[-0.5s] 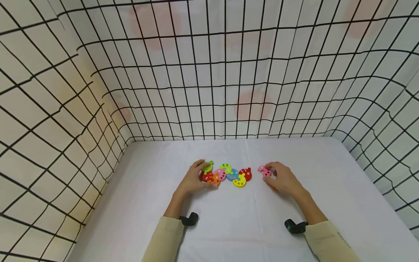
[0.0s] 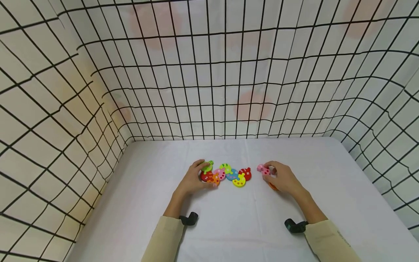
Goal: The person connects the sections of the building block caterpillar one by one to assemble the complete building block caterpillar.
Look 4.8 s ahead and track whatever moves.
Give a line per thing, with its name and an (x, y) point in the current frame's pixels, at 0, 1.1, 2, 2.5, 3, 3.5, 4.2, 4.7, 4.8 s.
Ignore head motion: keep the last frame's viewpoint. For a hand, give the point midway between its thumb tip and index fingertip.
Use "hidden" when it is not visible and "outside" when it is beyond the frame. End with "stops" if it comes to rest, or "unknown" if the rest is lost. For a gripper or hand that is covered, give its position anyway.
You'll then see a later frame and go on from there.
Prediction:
pink caterpillar block segment: (264, 170) (257, 165) (250, 168) stops
right hand: (266, 171) (259, 166) (253, 168) (254, 167) (253, 169) (264, 169) (274, 183) stops

